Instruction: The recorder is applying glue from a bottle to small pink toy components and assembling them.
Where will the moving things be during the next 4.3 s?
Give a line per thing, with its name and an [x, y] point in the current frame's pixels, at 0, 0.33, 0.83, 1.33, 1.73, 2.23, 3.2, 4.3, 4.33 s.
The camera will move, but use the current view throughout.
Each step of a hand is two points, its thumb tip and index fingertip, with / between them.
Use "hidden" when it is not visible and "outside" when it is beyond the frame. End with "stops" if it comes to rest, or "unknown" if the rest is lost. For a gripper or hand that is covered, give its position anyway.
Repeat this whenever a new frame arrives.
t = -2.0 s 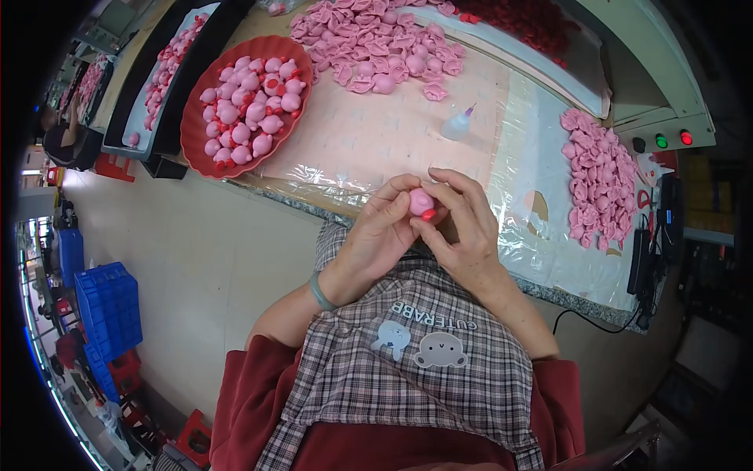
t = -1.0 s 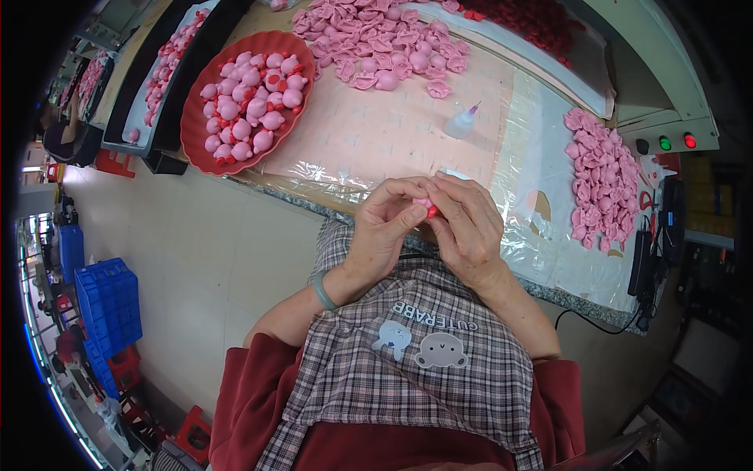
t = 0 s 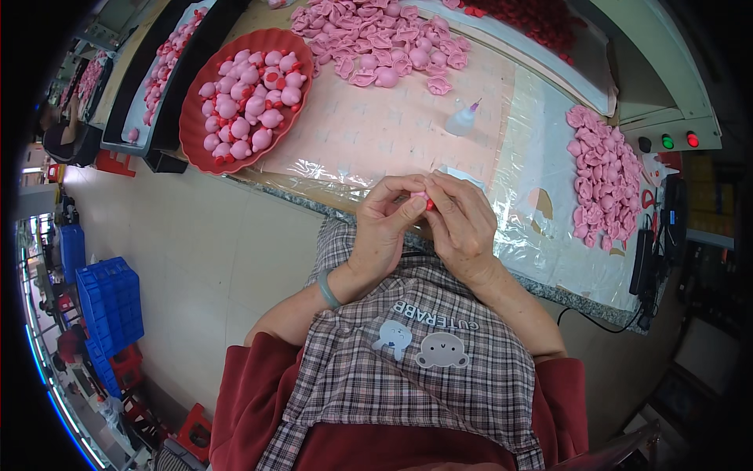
left hand: [421, 202]/[419, 187] [420, 201]/[419, 186] [419, 199]/[418, 184] [415, 191]/[414, 178] [420, 197]/[418, 179] [426, 210]/[422, 190] [433, 210]/[436, 185] [432, 217]/[436, 195] [432, 217]/[436, 195]
right hand: [428, 207]/[430, 179] [428, 208]/[429, 179] [428, 208]/[429, 176] [423, 206]/[433, 174] [431, 203]/[436, 182] [432, 211]/[436, 189] [440, 214]/[440, 192] [436, 221]/[437, 198] [437, 221]/[437, 198]

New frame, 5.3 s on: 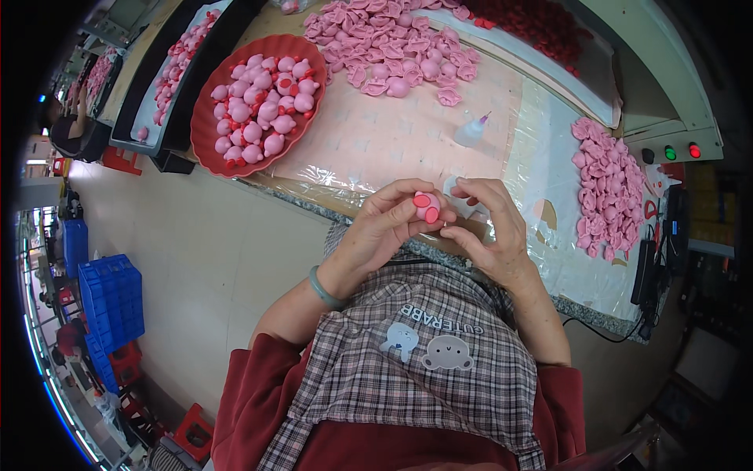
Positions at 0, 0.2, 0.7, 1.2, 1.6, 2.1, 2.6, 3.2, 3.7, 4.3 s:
pink toy with red feet: [426, 207] [410, 194] [279, 87] hidden hidden hidden hidden hidden hidden hidden
pink toy half shell: [448, 98] [448, 98] [448, 98] [453, 99] [438, 107] [416, 119] [441, 185] [444, 207] [442, 210] [436, 208]
red toy feet piece: [484, 24] [484, 24] [484, 24] [484, 24] [484, 24] [489, 28] [518, 143] [455, 212] stops
left hand: [410, 201]/[432, 184] [393, 188]/[409, 168] [306, 111]/[306, 84] [443, 100]/[451, 88] [453, 112]/[458, 105] [414, 117]/[419, 111] [439, 201]/[446, 167] [445, 223]/[453, 192] [441, 217]/[444, 202] [438, 214]/[436, 203]
right hand: [445, 231]/[461, 183] [461, 219]/[472, 181] [491, 209]/[489, 192] [527, 141]/[527, 128] [514, 65]/[513, 52] [492, 33]/[494, 25] [520, 152]/[520, 138] [456, 226]/[461, 206] [459, 225]/[461, 207] [452, 225]/[453, 207]

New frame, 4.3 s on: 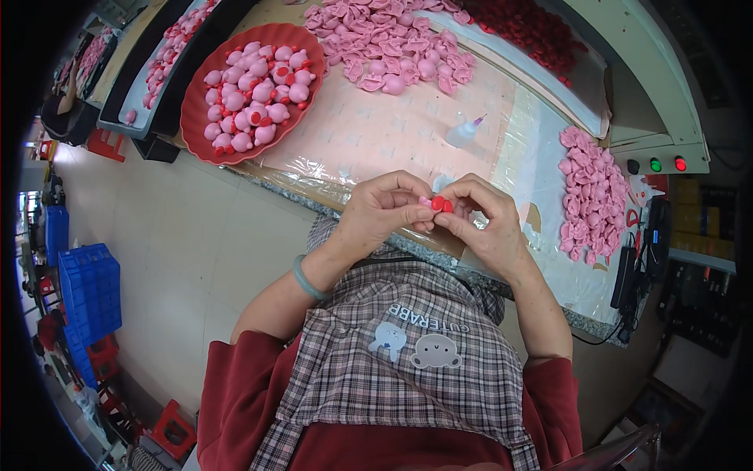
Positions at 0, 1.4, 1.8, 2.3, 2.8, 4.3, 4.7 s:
pink toy half shell: [426, 204] [428, 202] [432, 195] [430, 210] [423, 209] [446, 216] [443, 200]
red toy feet piece: [441, 205] [442, 201] [441, 190] [443, 209] [431, 200] [444, 229] [441, 213]
left hand: [427, 210]/[426, 199] [423, 204]/[423, 196] [424, 197]/[426, 187] [425, 214]/[434, 195] [423, 207]/[425, 194] [427, 237]/[430, 189] [427, 221]/[430, 176]
right hand: [440, 221]/[442, 203] [427, 215]/[440, 198] [441, 205]/[445, 186] [446, 216]/[448, 196] [431, 212]/[442, 192] [433, 242]/[455, 201] [435, 224]/[449, 189]

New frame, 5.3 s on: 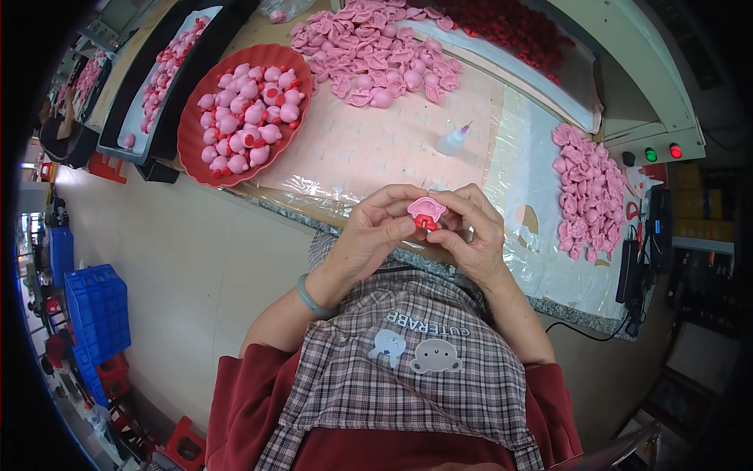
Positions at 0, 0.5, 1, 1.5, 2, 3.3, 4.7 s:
glue bottle with purple nozzle: [451, 142] [453, 142] [495, 191] [491, 218] [486, 221] [481, 223] [488, 222]
left hand: [410, 221]/[424, 191] [402, 210]/[419, 180] [411, 215]/[428, 186] [420, 222]/[435, 196] [421, 225]/[436, 197] [422, 227]/[437, 201] [423, 228]/[439, 204]
right hand: [425, 236]/[435, 190] [450, 154]/[466, 126] [492, 193]/[490, 169] [490, 218]/[504, 178] [477, 228]/[505, 180] [471, 228]/[495, 184] [480, 225]/[503, 184]

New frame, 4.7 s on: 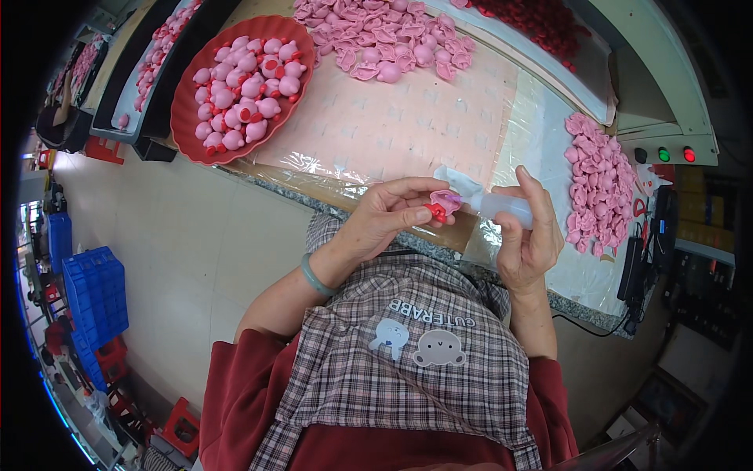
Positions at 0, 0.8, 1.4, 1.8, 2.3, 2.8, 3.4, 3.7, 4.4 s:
left hand: [430, 212]/[447, 186] [430, 214]/[446, 188] [431, 218]/[439, 184] [433, 219]/[438, 181] [431, 213]/[439, 179] [431, 214]/[438, 180] [428, 209]/[437, 175] [429, 210]/[437, 176] [433, 216]/[441, 180]
right hand: [492, 211]/[520, 169] [495, 214]/[523, 174] [492, 218]/[523, 180] [489, 219]/[522, 183] [504, 217]/[532, 180] [499, 215]/[524, 180] [498, 223]/[524, 186] [493, 220]/[521, 182] [494, 214]/[522, 177]

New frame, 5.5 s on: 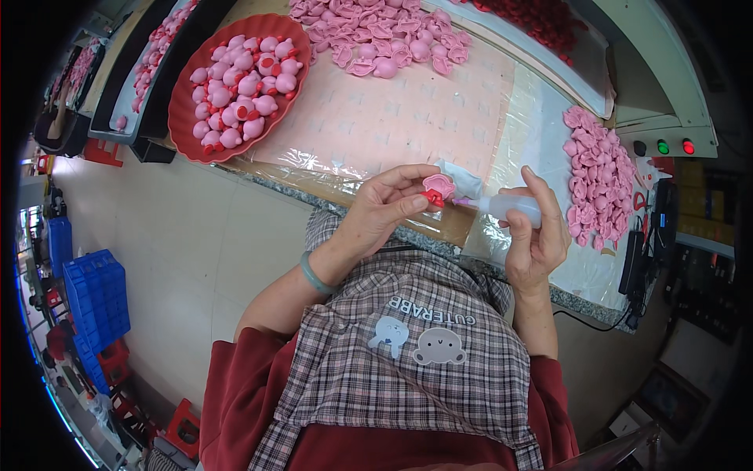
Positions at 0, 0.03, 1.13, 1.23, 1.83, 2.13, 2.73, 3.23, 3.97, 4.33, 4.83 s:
pink toy half shell: [439, 185] [439, 185] [442, 191] [441, 194] [436, 195] [436, 195] [437, 196] [439, 199] [436, 196] [449, 202] [446, 207]
red toy feet piece: [433, 198] [433, 198] [434, 204] [434, 206] [428, 206] [429, 207] [429, 208] [432, 209] [426, 204] [442, 213] [444, 219]
glue bottle with purple nozzle: [511, 208] [509, 208] [508, 153] [483, 137] [434, 116] stops
pink toy half shell: hidden hidden hidden hidden hidden hidden [532, 161] [530, 134] [512, 144] [469, 201] [457, 209]
right hand: [505, 207]/[524, 169] [504, 207]/[522, 170] [489, 159]/[509, 131] [470, 145]/[484, 115] [550, 142]/[554, 127] [590, 152]/[598, 140] [535, 159]/[538, 158] [544, 123]/[545, 113] [511, 156]/[512, 136] [471, 217]/[473, 190] [462, 222]/[459, 199]

